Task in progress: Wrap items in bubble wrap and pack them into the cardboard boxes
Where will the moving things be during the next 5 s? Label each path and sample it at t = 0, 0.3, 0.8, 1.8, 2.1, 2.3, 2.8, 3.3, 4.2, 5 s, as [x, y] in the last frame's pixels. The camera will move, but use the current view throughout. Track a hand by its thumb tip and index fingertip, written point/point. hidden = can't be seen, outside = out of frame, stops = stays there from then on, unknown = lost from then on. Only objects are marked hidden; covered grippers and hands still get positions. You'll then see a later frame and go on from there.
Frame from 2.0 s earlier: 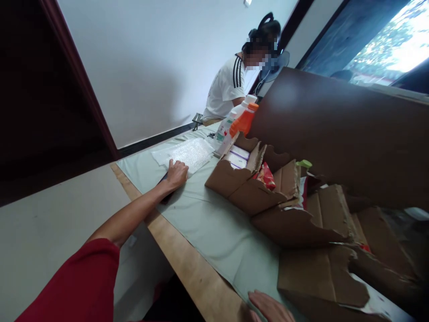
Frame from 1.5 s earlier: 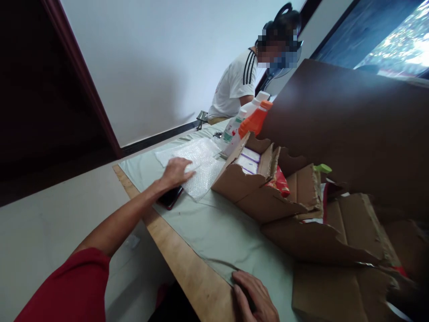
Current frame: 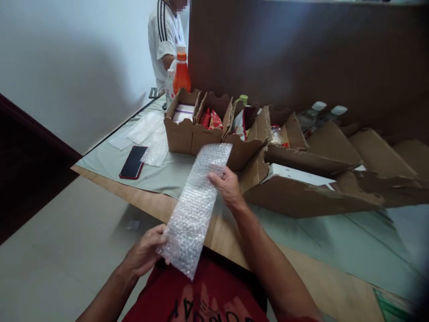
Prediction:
long bubble wrap strip: [196, 207] [206, 220] [212, 199] [216, 201] [214, 202] [213, 201] [214, 227] [231, 233] [288, 171] [277, 176]
left hand: [169, 239]/[170, 243] [184, 240]/[186, 240] [198, 233]/[202, 225] [201, 221]/[205, 213] [202, 208]/[205, 201] [198, 211]/[197, 203] [209, 227]/[206, 217] [225, 240]/[227, 228] [233, 210]/[230, 209] [235, 213]/[232, 212]
right hand: [205, 173]/[206, 168] [231, 232]/[229, 210] [215, 215]/[219, 200] [218, 224]/[211, 218] [217, 225]/[215, 214] [219, 218]/[214, 210] [226, 227]/[227, 211] [238, 241]/[237, 222] [293, 167]/[297, 150] [278, 172]/[268, 169]

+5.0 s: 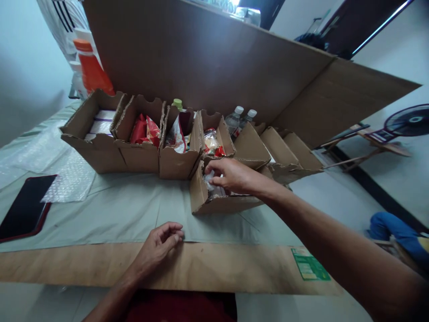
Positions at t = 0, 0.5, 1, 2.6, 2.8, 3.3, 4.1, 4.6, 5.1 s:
long bubble wrap strip: [213, 184] [211, 185] [204, 182] hidden hidden hidden hidden hidden hidden
cardboard box with white carton: [231, 192] [231, 192] [235, 191] [269, 212] [264, 207] [246, 171] [240, 154] stops
cardboard box with cracker packet: [214, 139] [214, 139] [214, 139] [214, 139] [214, 139] [214, 139] [214, 139] [217, 161] [262, 234]
left hand: [182, 234]/[182, 228] [187, 223]/[187, 211] [206, 224]/[196, 195] [237, 244]/[231, 207] [244, 250]/[238, 212] [225, 203]/[222, 185] [222, 218]/[227, 205] [186, 237]/[193, 231] [194, 232]/[194, 208]
right hand: [214, 178]/[207, 176] [247, 178]/[239, 174] [253, 216]/[258, 203] [260, 243]/[295, 229] [259, 243]/[291, 230] [259, 205]/[259, 198] [244, 203]/[239, 192] [220, 182]/[216, 182] [318, 280]/[317, 268]

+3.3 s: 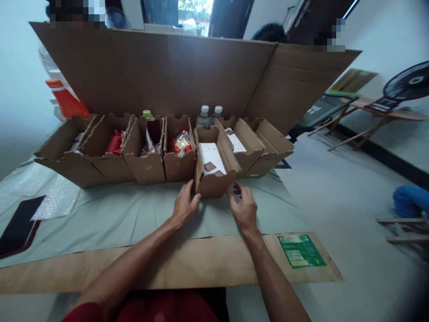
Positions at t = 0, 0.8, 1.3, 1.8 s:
cardboard box with white carton: [214, 165] [209, 151] stops
cardboard box with cracker packet: [180, 150] [180, 150] [179, 159] [226, 222]
left hand: [199, 198]/[196, 182] [197, 213]/[201, 201] [156, 235]/[163, 229] [160, 228]/[159, 206]
right hand: [230, 196]/[232, 189] [211, 195]/[207, 186] [185, 178]/[184, 180] [281, 260]/[283, 248]

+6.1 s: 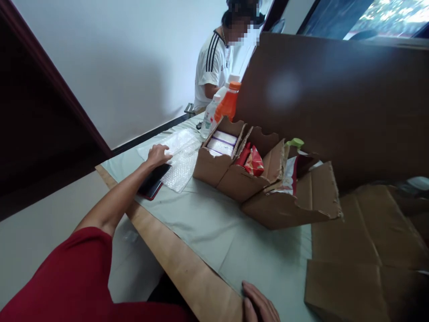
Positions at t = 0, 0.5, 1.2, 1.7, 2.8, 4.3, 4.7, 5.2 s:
wide bubble wrap sheet: [168, 146] [160, 159] outside outside [256, 292] [253, 298] outside outside
left hand: [170, 156]/[170, 151] [165, 152]/[165, 153] [236, 313]/[226, 313] outside [225, 267]/[240, 261] [214, 257]/[215, 241] [229, 256]/[234, 250] outside

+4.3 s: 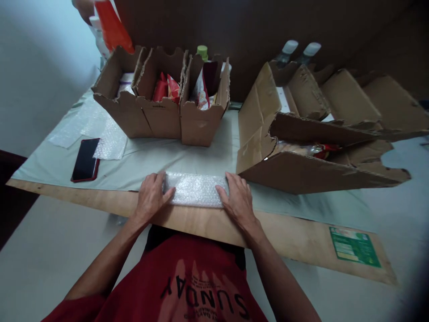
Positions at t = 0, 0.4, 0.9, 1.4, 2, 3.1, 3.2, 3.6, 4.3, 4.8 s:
wide bubble wrap sheet: [195, 190] [199, 200] [205, 204] [211, 198] [213, 195] [224, 216] [254, 220] [414, 147] [360, 170] [342, 171]
cardboard box with cracker packet: [308, 159] [308, 159] [308, 159] [308, 159] [308, 159] [308, 159] [308, 159] [283, 171] [293, 177] [309, 170]
left hand: [171, 186]/[168, 175] [176, 177]/[179, 171] [182, 229]/[196, 213] [192, 216]/[199, 214] [198, 216]/[204, 205] [226, 222]/[226, 214] [243, 219]/[247, 199] [279, 168]/[306, 154] [267, 171]/[299, 171] [269, 172]/[302, 171]
right hand: [219, 185]/[222, 175] [218, 216]/[222, 192] [209, 227]/[205, 217] [225, 231]/[226, 212] [213, 216]/[204, 208] [230, 230]/[223, 206] [266, 232]/[256, 215] [428, 165]/[406, 150] [370, 171]/[356, 172] unknown

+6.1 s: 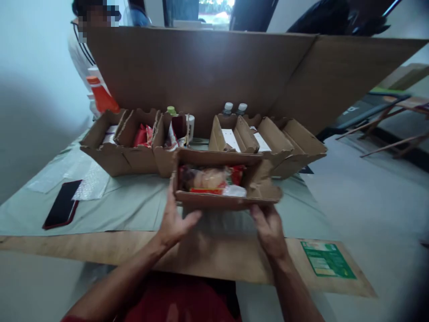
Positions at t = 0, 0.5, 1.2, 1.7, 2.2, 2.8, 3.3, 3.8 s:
wide bubble wrap sheet: [234, 191] [212, 182] [207, 170] [209, 141] [206, 136] stops
cardboard box with cracker packet: [221, 183] [195, 190] [197, 185] [205, 152] [203, 143] stops
cardboard box with snack pouches: [172, 140] [172, 140] [172, 140] [172, 140] [172, 140] [159, 178] [158, 203] [228, 186]
left hand: [195, 219]/[176, 189] [184, 252]/[166, 217] [199, 264]/[198, 229] [215, 204]/[211, 176] [185, 230]/[192, 215] [141, 229]/[132, 216] [135, 249]/[121, 232] [200, 203]/[196, 184]
right hand: [252, 211]/[248, 200] [225, 184]/[234, 169] [222, 174]/[216, 162] [232, 185]/[222, 183] [202, 176]/[199, 164] [153, 218]/[143, 219] [189, 192]/[187, 175] [246, 206]/[253, 197]

